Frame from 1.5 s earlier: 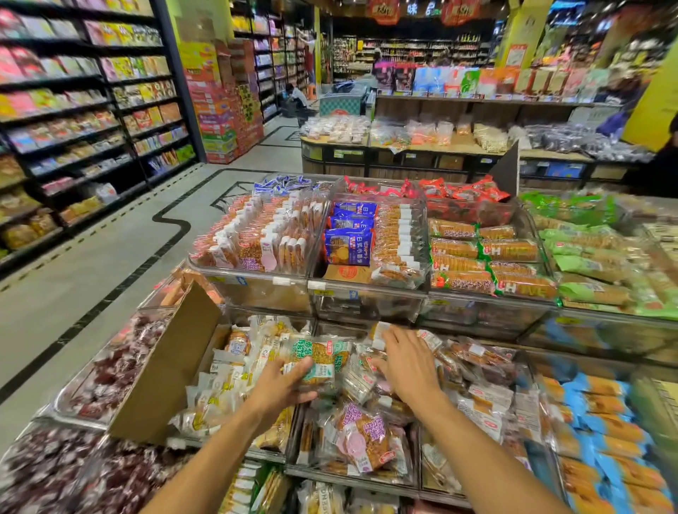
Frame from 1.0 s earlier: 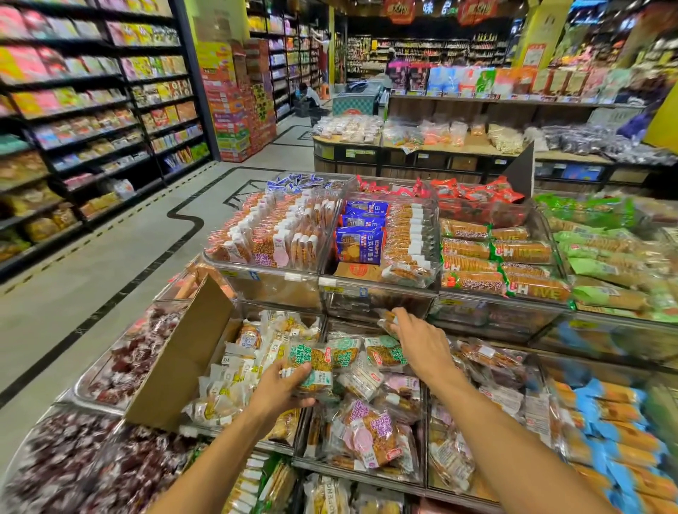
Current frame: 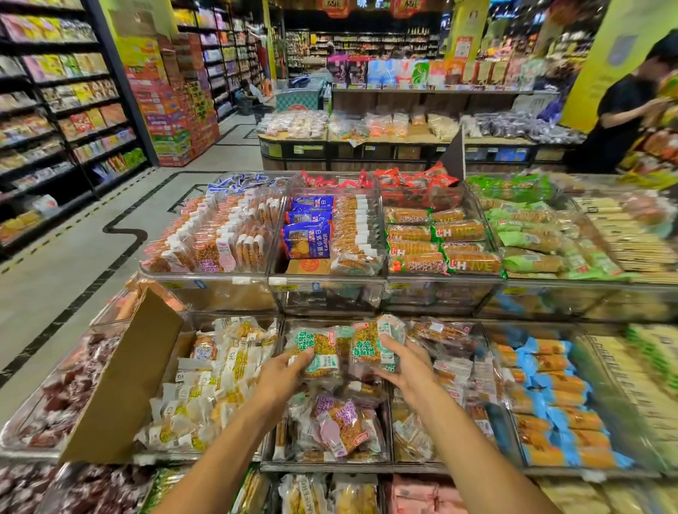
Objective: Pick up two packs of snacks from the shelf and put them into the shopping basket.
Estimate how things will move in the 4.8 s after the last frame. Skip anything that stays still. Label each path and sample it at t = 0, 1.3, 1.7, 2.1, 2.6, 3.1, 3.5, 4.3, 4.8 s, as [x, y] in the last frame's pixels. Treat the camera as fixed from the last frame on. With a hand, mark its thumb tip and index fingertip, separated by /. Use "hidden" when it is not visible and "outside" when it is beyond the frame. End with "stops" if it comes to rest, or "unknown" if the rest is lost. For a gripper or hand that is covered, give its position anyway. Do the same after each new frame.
green-label snack pack: [316, 352] outside outside outside outside outside outside outside outside
green-label snack pack: [374, 344] outside outside outside outside outside outside outside outside
left hand: [315, 351]/[313, 360] outside outside outside outside outside outside outside outside
right hand: [378, 337]/[385, 336] outside outside outside outside outside outside outside outside

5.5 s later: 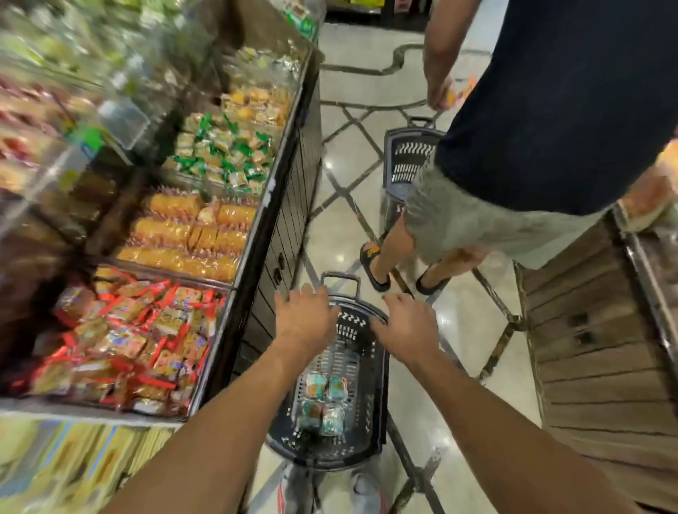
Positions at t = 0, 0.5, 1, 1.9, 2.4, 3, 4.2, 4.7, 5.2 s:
left hand: [336, 306]/[321, 289] [209, 257]/[172, 227] unknown
right hand: [372, 315]/[387, 307] [270, 235]/[305, 200] unknown

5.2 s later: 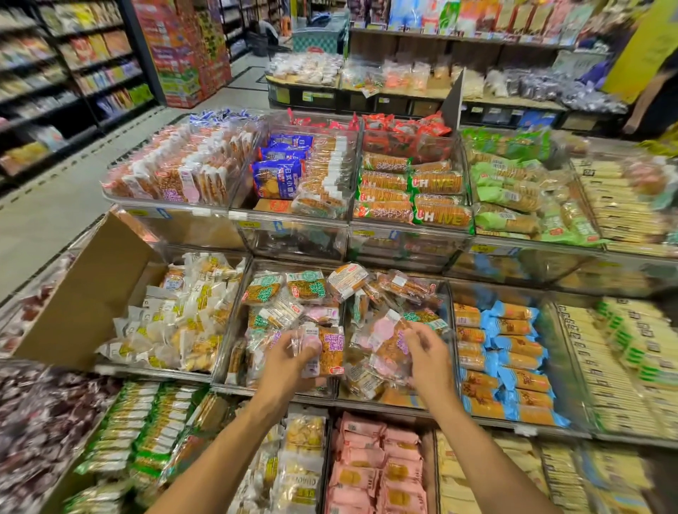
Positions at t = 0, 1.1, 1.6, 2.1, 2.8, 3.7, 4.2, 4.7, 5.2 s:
purple-label snack pack: [321, 351] [233, 365] [211, 371] [213, 364] [285, 350] [93, 502] outside outside outside
purple-label snack pack: [386, 341] [285, 356] [265, 356] [265, 359] [371, 357] [203, 424] outside outside outside
left hand: [319, 345]/[312, 338] [231, 371]/[220, 364] [206, 375]/[200, 365] [213, 369]/[206, 360] [280, 350]/[280, 345] [86, 513]/[86, 499] outside outside outside
right hand: [408, 331]/[402, 327] [293, 360]/[300, 337] [271, 369]/[270, 327] [259, 376]/[270, 355] [365, 350]/[373, 350] [189, 421]/[201, 412] outside outside outside

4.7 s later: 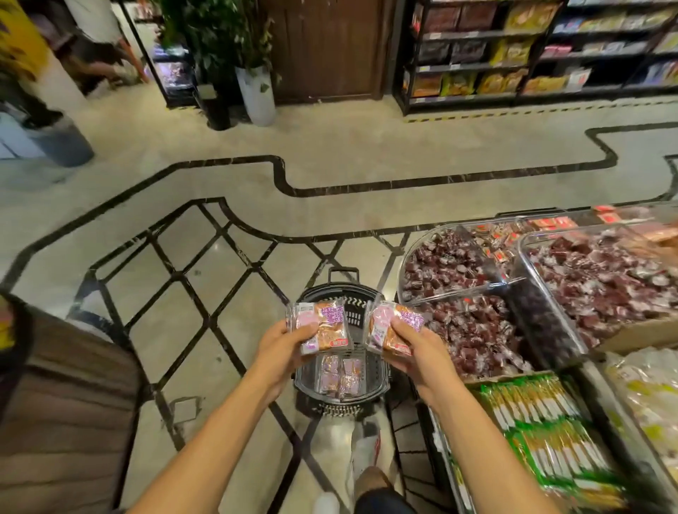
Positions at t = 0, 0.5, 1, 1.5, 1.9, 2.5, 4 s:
purple-label snack pack: [321, 325] [317, 309] [325, 349] [329, 374] [330, 379] [330, 377] hidden
purple-label snack pack: [393, 327] [371, 306] [358, 356] [350, 378] [349, 384] [351, 383] hidden
left hand: [316, 330]/[314, 322] [315, 311]/[311, 308] [326, 352]/[323, 345] [326, 372]/[320, 371] [326, 380]/[321, 378] [328, 378]/[318, 376] [458, 137]/[450, 122]
right hand: [393, 324]/[389, 324] [368, 302]/[367, 302] [354, 354]/[361, 360] [347, 378]/[355, 380] [344, 383]/[353, 387] [349, 381]/[362, 387] [489, 146]/[513, 142]

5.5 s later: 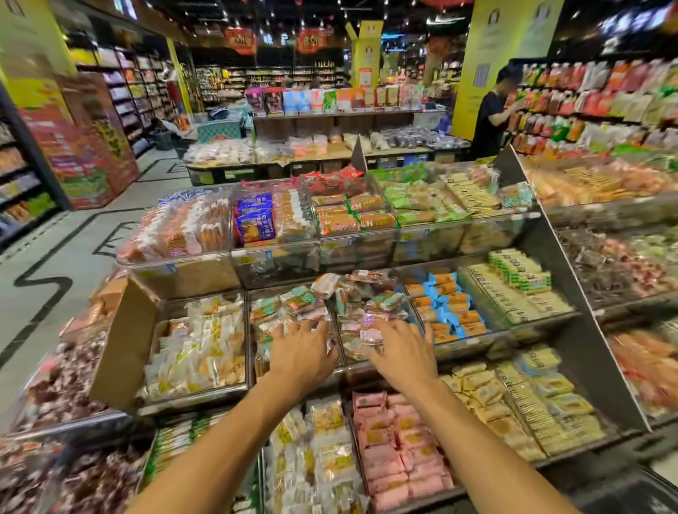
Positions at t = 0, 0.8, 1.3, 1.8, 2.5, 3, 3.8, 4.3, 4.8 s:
green-label snack pack: [264, 308] [264, 308] [265, 300] [265, 305] [270, 302] [286, 313] [297, 311] [323, 312] [400, 335]
green-label snack pack: [387, 302] [387, 302] [386, 301] [386, 304] [344, 307] [344, 306] [352, 308] [377, 309] [465, 348]
left hand: [338, 344]/[325, 319] [304, 310]/[289, 302] [282, 286]/[265, 301] [271, 305]/[271, 306] [275, 309]/[257, 304] [311, 304]/[286, 312] [304, 302]/[291, 310] [327, 293]/[315, 308] [407, 315]/[384, 318]
right hand: [363, 343]/[377, 321] [370, 314]/[381, 304] [391, 293]/[407, 297] [382, 304]/[392, 292] [340, 308]/[346, 295] [343, 302]/[349, 292] [350, 302]/[363, 302] [371, 299]/[380, 310] [471, 336]/[488, 354]

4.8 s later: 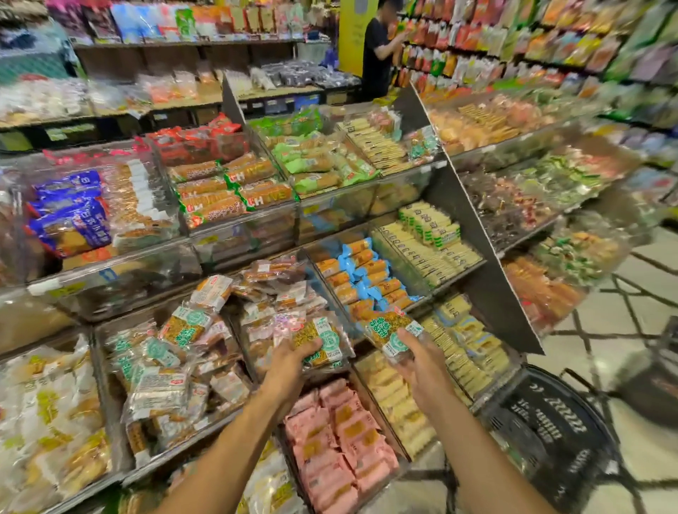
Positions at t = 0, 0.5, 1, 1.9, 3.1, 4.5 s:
green-label snack pack: [321, 341] [490, 359] [627, 380] [585, 391] [484, 458] [583, 407]
green-label snack pack: [393, 332] [582, 378] outside [649, 440] [503, 478] [600, 421]
left hand: [325, 327]/[297, 324] [488, 363]/[486, 364] [627, 372]/[590, 363] [596, 395]/[575, 386] [492, 451]/[481, 445] [613, 386]/[596, 375]
right hand: [401, 329]/[416, 333] [570, 383]/[566, 381] outside [647, 440]/[644, 441] [505, 474]/[513, 481] [633, 403]/[642, 410]

